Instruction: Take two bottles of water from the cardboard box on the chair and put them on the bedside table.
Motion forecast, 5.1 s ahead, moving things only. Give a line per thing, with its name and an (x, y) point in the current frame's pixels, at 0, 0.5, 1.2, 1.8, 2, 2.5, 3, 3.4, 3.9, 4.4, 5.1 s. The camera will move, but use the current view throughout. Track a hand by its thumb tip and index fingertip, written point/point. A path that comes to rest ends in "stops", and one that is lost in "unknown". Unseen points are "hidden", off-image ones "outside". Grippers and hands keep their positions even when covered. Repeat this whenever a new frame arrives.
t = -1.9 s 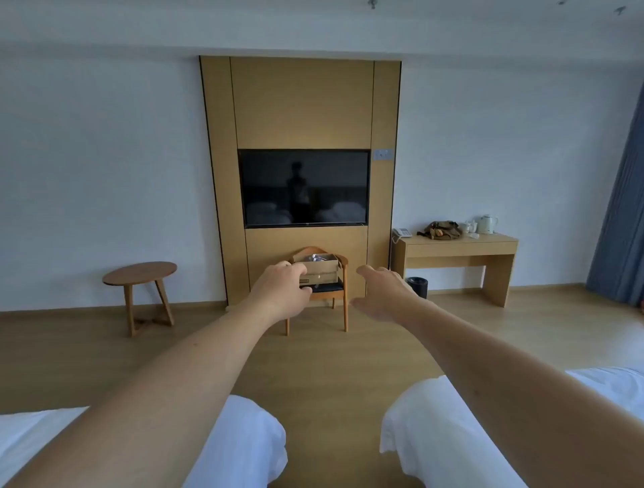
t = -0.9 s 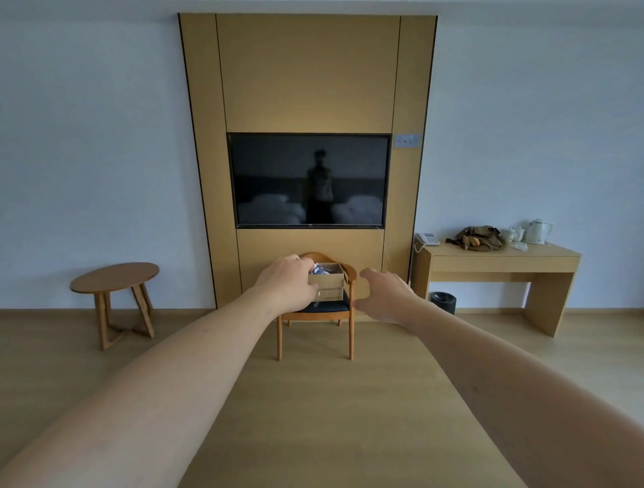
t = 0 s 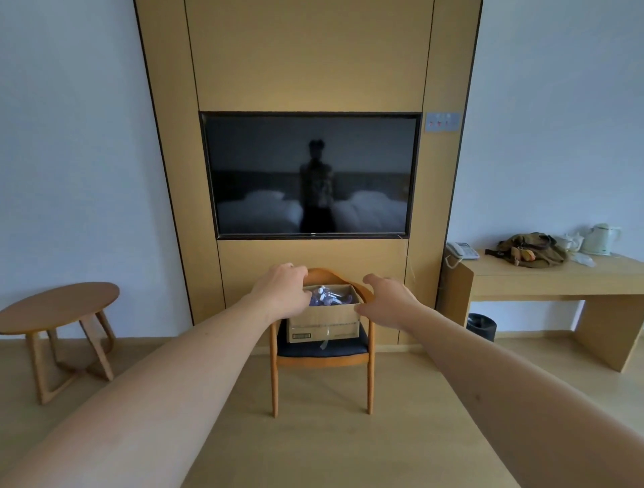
clear water bottle with white cap: hidden hidden (334, 295) (334, 295) (334, 295) (334, 295) (340, 294) (337, 286) (331, 256) (344, 227) (388, 227)
clear water bottle with white cap: hidden hidden (337, 303) (337, 303) (337, 303) (337, 303) (340, 308) (337, 302) (342, 266) (359, 231) (400, 233)
left hand: (310, 291)/(308, 283) (329, 249)/(327, 243) (317, 235)/(316, 231) (323, 255)/(321, 254) (326, 260)/(324, 260) (335, 285)/(334, 285) (337, 297)/(338, 294) (337, 287)/(335, 287) (340, 252)/(335, 257) (354, 215)/(352, 225) (404, 215)/(401, 228)
right hand: (356, 305)/(361, 281) (356, 253)/(358, 242) (332, 245)/(335, 237) (335, 262)/(338, 260) (338, 272)/(339, 273) (337, 297)/(339, 297) (338, 310)/(338, 307) (338, 304)/(337, 300) (336, 267)/(340, 269) (352, 229)/(358, 233) (395, 230)/(403, 232)

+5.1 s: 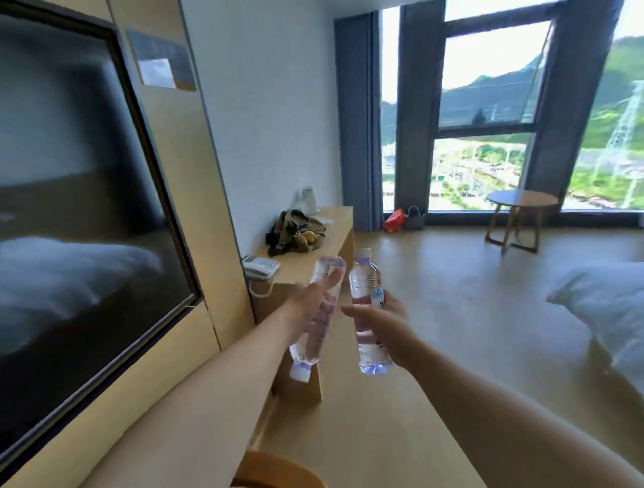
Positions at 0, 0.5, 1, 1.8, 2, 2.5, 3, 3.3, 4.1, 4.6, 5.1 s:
clear water bottle with white cap: (317, 317) outside outside hidden hidden hidden hidden hidden hidden hidden hidden
clear water bottle with white cap: (369, 313) outside outside hidden hidden hidden hidden hidden hidden hidden hidden
left hand: (344, 268)/(339, 300) outside outside unknown
right hand: (342, 314)/(355, 306) outside outside unknown

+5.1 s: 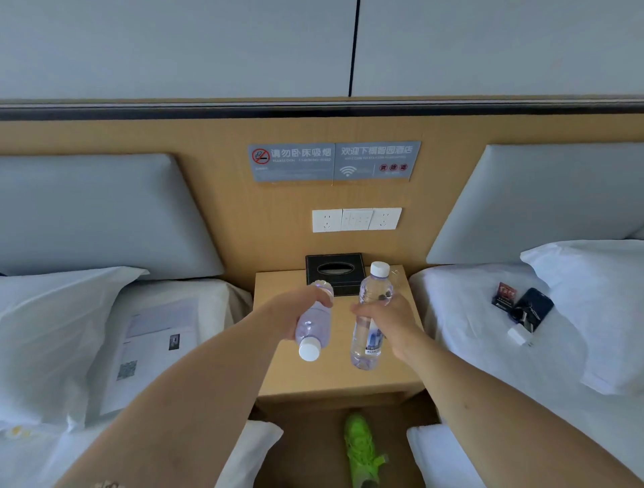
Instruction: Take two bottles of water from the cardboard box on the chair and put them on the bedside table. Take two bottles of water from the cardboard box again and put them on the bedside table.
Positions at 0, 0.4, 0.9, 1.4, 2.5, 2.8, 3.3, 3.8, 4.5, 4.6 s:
clear water bottle with white cap: (315, 319) (320, 301) (320, 300) (321, 285) (321, 283) (324, 282) (323, 286) (323, 286) hidden hidden
clear water bottle with white cap: (371, 317) (366, 285) (352, 284) (341, 281) (338, 280) (340, 280) (341, 284) (341, 284) hidden hidden
left hand: (332, 307)/(325, 311) (333, 293)/(325, 294) (328, 289)/(320, 289) (324, 266)/(322, 276) (314, 279)/(325, 272) (318, 279)/(328, 270) (317, 275)/(322, 259) (334, 191)/(342, 175) (615, 239)/outside outside
right hand: (348, 306)/(366, 296) (350, 280)/(363, 267) (343, 291)/(351, 281) (335, 281)/(344, 273) (336, 278)/(337, 271) (340, 279)/(339, 271) (339, 271)/(339, 259) (358, 197)/(364, 180) (639, 274)/outside outside

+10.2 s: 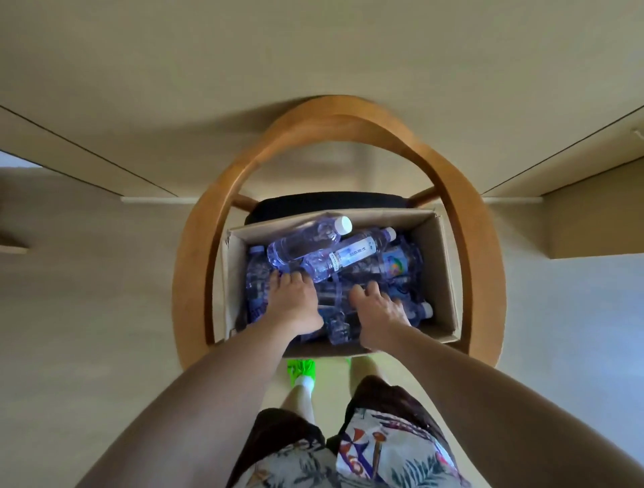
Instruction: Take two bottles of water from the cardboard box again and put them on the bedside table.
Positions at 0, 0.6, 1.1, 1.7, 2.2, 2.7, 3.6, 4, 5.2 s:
clear water bottle with white cap: (320, 296) (321, 301) (307, 312) (362, 220) (601, 406) outside hidden hidden hidden
clear water bottle with white cap: (378, 320) (379, 323) (376, 328) (445, 305) outside outside hidden hidden hidden
left hand: (310, 316)/(300, 279) (326, 319)/(306, 292) (334, 321)/(298, 281) (383, 256)/(375, 228) outside/(622, 430) unknown
right hand: (372, 338)/(357, 305) (382, 331)/(363, 300) (363, 359)/(378, 329) (409, 275)/(439, 284) outside unknown

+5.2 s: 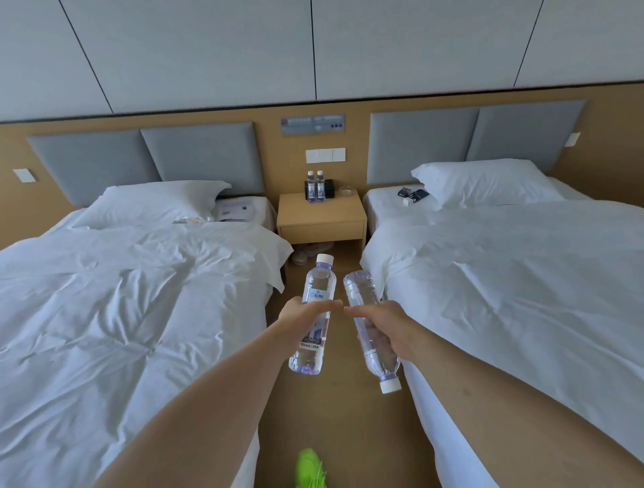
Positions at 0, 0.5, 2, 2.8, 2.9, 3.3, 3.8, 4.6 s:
clear water bottle with white cap: (314, 316) (315, 226) (317, 163) (316, 179) (316, 181) (313, 188) stops
clear water bottle with white cap: (371, 330) (365, 242) (341, 168) (335, 178) (334, 178) (329, 179) stops
left hand: (343, 303)/(323, 307) (334, 216)/(323, 224) (325, 152)/(318, 160) (321, 180)/(313, 178) (321, 182)/(314, 180) (317, 190)/(311, 189) stops
right hand: (341, 308)/(356, 313) (344, 227)/(357, 236) (330, 165)/(338, 169) (331, 175)/(332, 176) (331, 175)/(332, 175) (328, 176)/(328, 177) (333, 177)/(331, 180) (330, 195)/(327, 200)

